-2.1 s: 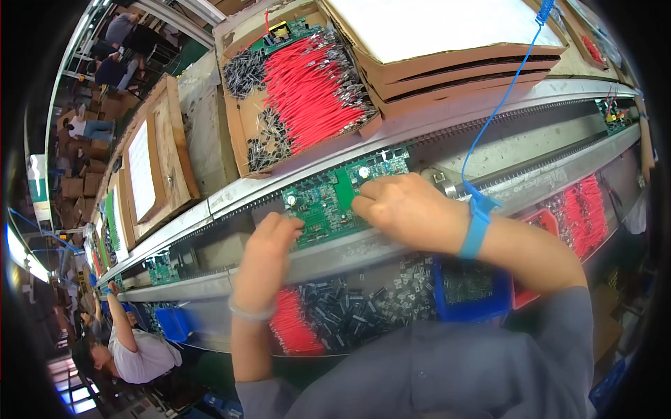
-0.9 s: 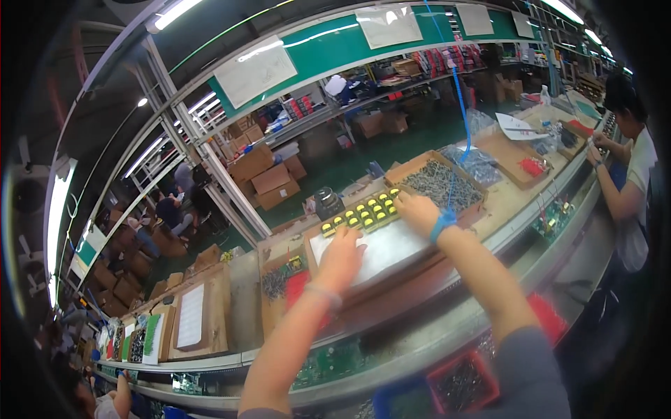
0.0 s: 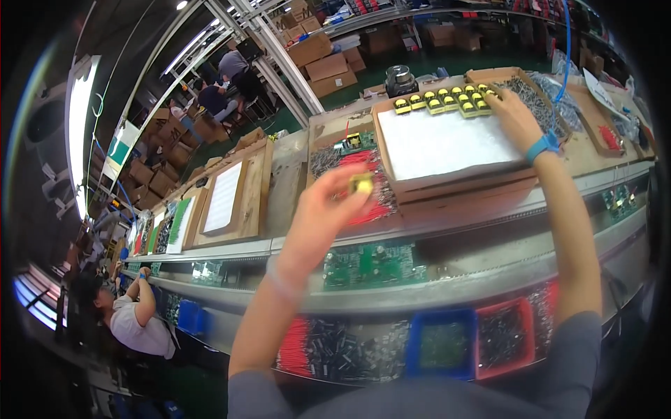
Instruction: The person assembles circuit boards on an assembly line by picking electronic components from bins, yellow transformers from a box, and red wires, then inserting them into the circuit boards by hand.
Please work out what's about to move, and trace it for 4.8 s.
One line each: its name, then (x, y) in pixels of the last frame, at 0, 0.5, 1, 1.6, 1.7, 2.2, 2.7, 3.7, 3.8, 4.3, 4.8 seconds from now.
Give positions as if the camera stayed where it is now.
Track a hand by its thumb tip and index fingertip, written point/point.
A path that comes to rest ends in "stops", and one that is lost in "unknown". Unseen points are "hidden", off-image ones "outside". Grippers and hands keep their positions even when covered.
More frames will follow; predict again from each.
yellow transformer: (362, 185) (335, 272) (338, 275) (337, 278) (342, 276) (342, 276) stops
yellow transformer: (493, 95) (504, 108) (506, 109) (410, 197) (392, 249) (389, 269) stops
left hand: (364, 191)/(365, 168) (328, 281)/(333, 263) (331, 285)/(337, 270) (333, 289)/(339, 272) (336, 288)/(341, 272) (338, 287)/(340, 275) (333, 284)/(337, 273) (351, 195)/(355, 189) (348, 194)/(353, 188) (347, 199)/(344, 201) (342, 209)/(348, 211)
right hand: (502, 110)/(488, 93) (507, 112)/(500, 94) (508, 113)/(503, 95) (437, 207)/(428, 187) (412, 259)/(401, 243) (408, 278)/(396, 266) (408, 282)/(394, 267) (570, 298)/(574, 288) (556, 311)/(557, 303) (555, 310)/(557, 306) (561, 305)/(558, 299)

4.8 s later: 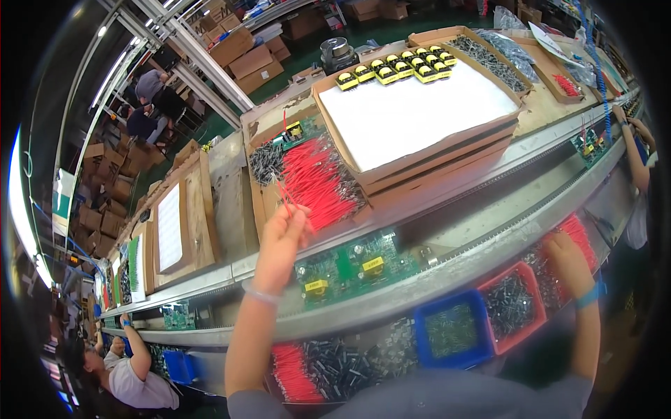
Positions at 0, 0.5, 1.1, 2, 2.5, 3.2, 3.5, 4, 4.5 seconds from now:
red wire with metal terminal: (294, 207) (342, 237) (352, 238) (352, 231) (344, 232) stops
red wire with metal terminal: hidden hidden hidden hidden hidden (269, 247) (286, 264) (293, 262) (297, 264)
red wire with metal terminal: hidden hidden hidden (473, 253) (406, 225) (397, 233) (371, 229) hidden hidden
left hand: (301, 211)/(308, 211) (353, 242)/(350, 238) (357, 247)/(351, 244) (362, 241)/(349, 241) (318, 248)/(316, 245) (280, 265)/(280, 260) (299, 265)/(293, 263) (305, 265)/(300, 261) (306, 269)/(302, 264)
right hand: (554, 255)/(551, 250) (557, 249)/(558, 245) (541, 253)/(543, 246) (477, 257)/(482, 249) (398, 231)/(405, 226) (386, 238)/(395, 229) (375, 235)/(387, 227) (366, 249)/(380, 247) (365, 247)/(374, 246)

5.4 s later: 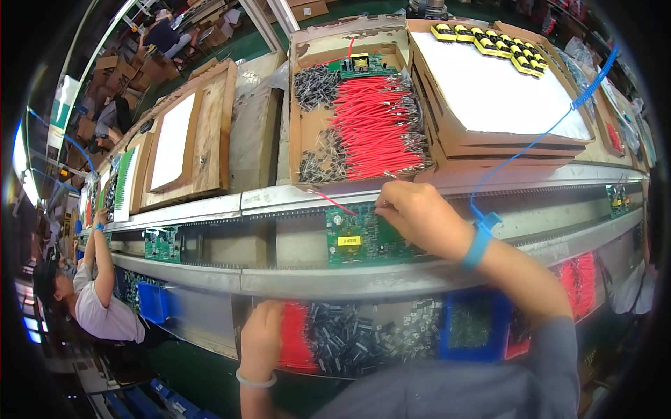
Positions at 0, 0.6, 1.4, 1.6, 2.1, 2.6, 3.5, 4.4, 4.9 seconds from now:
green circuit board: (386, 233) (386, 233) (386, 233) (386, 233) (386, 233) (386, 233) (386, 233) (386, 233) (427, 226)
red wire with metal terminal: hidden hidden (275, 251) (293, 249) (311, 241) (315, 245) hidden (317, 241) (358, 226)
left hand: (280, 317)/(281, 307) (281, 315)/(281, 312) (269, 258)/(270, 257) (285, 258)/(287, 252) (299, 247)/(303, 240) (292, 257)/(310, 241) (324, 249)/(325, 242) (315, 258)/(323, 248) (352, 245)/(368, 238)
right hand: (382, 212)/(386, 204) (382, 213)/(387, 205) (596, 270)/(597, 266) (586, 281)/(586, 270) (591, 282)/(590, 274) (599, 255)/(611, 231) (430, 248)/(433, 235) (411, 237)/(409, 224) (380, 289)/(377, 266)

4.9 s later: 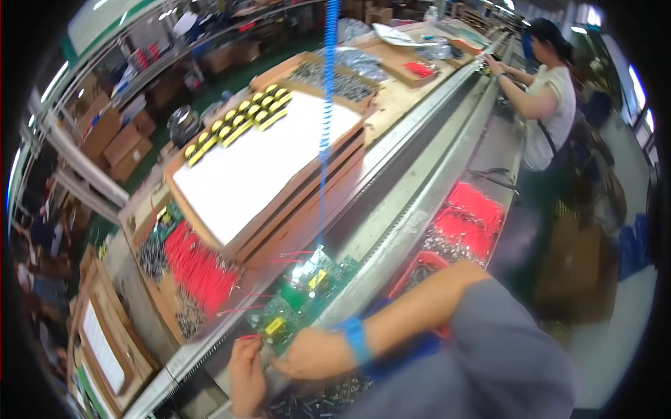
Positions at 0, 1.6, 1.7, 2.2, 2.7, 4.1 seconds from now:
green circuit board: (299, 299) (458, 117) stops
left hand: (257, 353)/(263, 341) (300, 317)/(303, 304) (300, 317)/(303, 304) (300, 317)/(303, 304) (300, 315)/(303, 304) outside
right hand: (299, 368)/(284, 355) (452, 207)/(448, 202) (456, 202)/(452, 197) (472, 196)/(471, 195) (469, 234)/(465, 229) (418, 248)/(418, 246)

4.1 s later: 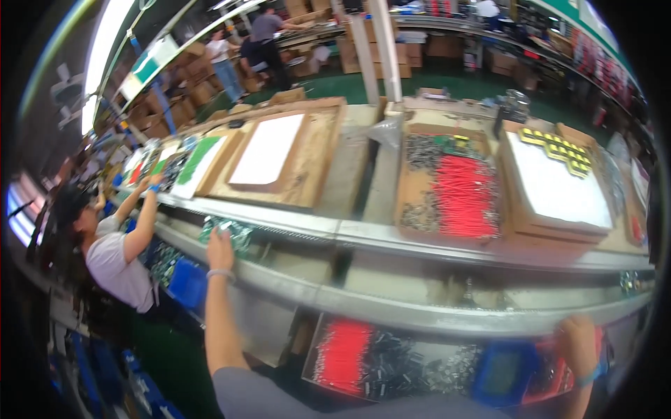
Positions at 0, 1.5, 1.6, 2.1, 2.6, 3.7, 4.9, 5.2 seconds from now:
green circuit board: (228, 236) (436, 280) stops
left hand: (227, 229)/(218, 225) (417, 248)/(419, 241) (403, 223)/(405, 220) (407, 213)/(406, 209) (401, 237)/(403, 231) (382, 304)/(389, 294) (372, 279)/(374, 274) (380, 277)/(380, 273)
right hand: (560, 334)/(562, 332) (438, 225)/(435, 218) (448, 238)/(444, 230) (470, 287)/(466, 282) (455, 291)/(453, 288) (453, 296)/(445, 286) (509, 347)/(505, 333) (494, 387)/(495, 382)

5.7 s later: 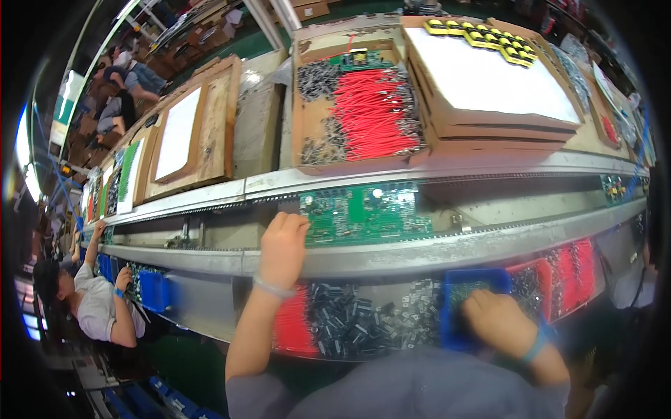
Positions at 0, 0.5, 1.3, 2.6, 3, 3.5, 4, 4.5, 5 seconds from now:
left hand: (305, 228)/(304, 223) (425, 307)/(430, 300) (481, 317)/(480, 310) (474, 328)/(480, 315) (334, 252)/(336, 243) (321, 242)/(322, 236) (322, 241)/(323, 237) (330, 242)/(334, 236) (315, 246)/(318, 239)
right hand: (471, 318)/(473, 313) (472, 285)/(470, 276) (411, 232)/(409, 228) (407, 240)/(408, 235) (465, 245)/(450, 218) (551, 282)/(553, 267) (561, 285)/(562, 272) (563, 289)/(564, 281) (519, 301)/(526, 282)

